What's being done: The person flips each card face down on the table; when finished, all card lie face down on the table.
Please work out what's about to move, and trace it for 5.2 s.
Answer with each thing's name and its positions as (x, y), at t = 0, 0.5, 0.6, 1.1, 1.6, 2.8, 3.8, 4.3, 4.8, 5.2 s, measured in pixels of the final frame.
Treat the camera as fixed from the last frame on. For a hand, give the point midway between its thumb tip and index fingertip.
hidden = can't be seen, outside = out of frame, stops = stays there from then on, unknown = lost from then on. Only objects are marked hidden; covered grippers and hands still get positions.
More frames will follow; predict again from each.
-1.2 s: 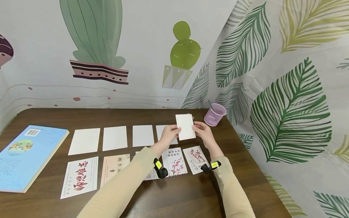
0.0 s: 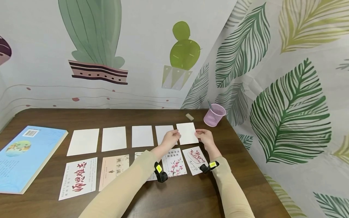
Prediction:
left hand: (180, 133) (182, 135) (182, 135) (182, 135) (181, 133) (85, 148) (65, 158) (66, 159) stops
right hand: (196, 132) (195, 133) (195, 133) (195, 134) (190, 132) (106, 157) (94, 165) (94, 161) (86, 167) (87, 166)

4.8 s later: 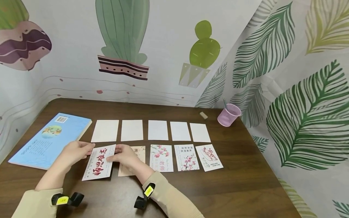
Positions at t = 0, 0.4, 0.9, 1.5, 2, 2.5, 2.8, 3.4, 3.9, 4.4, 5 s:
large white card with red calligraphy: (100, 162) (101, 162) (115, 147) (121, 140) (120, 139) (108, 145) (101, 152) (95, 158) stops
left hand: (91, 146) (92, 145) (112, 135) (128, 137) (120, 138) (99, 144) (93, 149) (90, 151) (90, 152) (90, 152) (94, 148)
right hand: (107, 155) (108, 154) (121, 142) (124, 133) (124, 134) (124, 140) (116, 146) (112, 152) (112, 151) (115, 149) (134, 140)

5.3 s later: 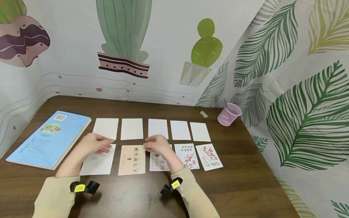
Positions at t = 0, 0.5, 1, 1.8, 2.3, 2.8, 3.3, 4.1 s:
peach card with dark characters: (132, 160) (133, 159) (132, 160) (133, 157) (133, 155) (133, 146) (132, 141) (133, 141)
left hand: (111, 142) (123, 146) (125, 147) (125, 147) (124, 144) (135, 140) (137, 141) (126, 139)
right hand: (144, 143) (145, 147) (144, 148) (139, 147) (139, 146) (138, 138) (132, 136) (140, 136)

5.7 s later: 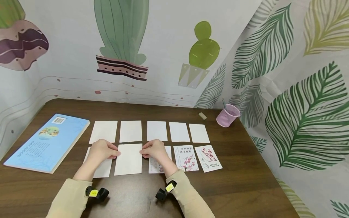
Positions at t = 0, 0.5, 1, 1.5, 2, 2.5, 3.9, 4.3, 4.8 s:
card with pink blossoms and pink lettering: (155, 165) (155, 165) (155, 165) (164, 162) (166, 162) (163, 162) (165, 162) (165, 160) (165, 153)
left hand: (118, 154) (118, 154) (131, 147) (153, 150) (156, 155) (156, 155) (160, 155) (160, 153) (159, 143)
right hand: (141, 152) (141, 153) (154, 144) (169, 145) (168, 149) (170, 152) (172, 150) (168, 152) (167, 148)

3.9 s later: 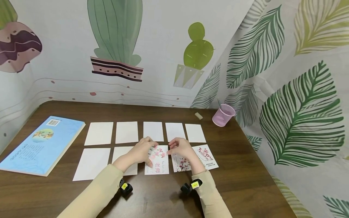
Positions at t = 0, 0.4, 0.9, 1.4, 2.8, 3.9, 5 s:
card with pink blossoms and pink lettering: (157, 160) (157, 158) (158, 151) (159, 142) (158, 144) (155, 154) (156, 158)
left hand: (156, 156) (156, 153) (155, 144) (160, 138) (149, 138) (145, 148) (145, 149)
right hand: (168, 150) (165, 152) (163, 149) (163, 140) (168, 136) (165, 148) (166, 151)

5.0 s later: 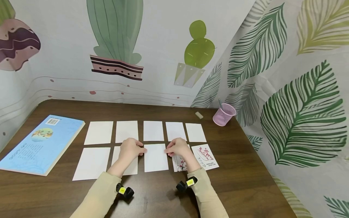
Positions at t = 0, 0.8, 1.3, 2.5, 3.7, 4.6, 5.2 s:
card with red plum blossom branch: (179, 163) (179, 163) (183, 158) (183, 156) (165, 135) (167, 135) (175, 146)
left hand: (145, 149) (169, 149) (174, 152) (174, 153) (168, 136) (159, 136) (165, 146)
right hand: (167, 151) (190, 144) (192, 150) (185, 150) (164, 131) (176, 130) (184, 139)

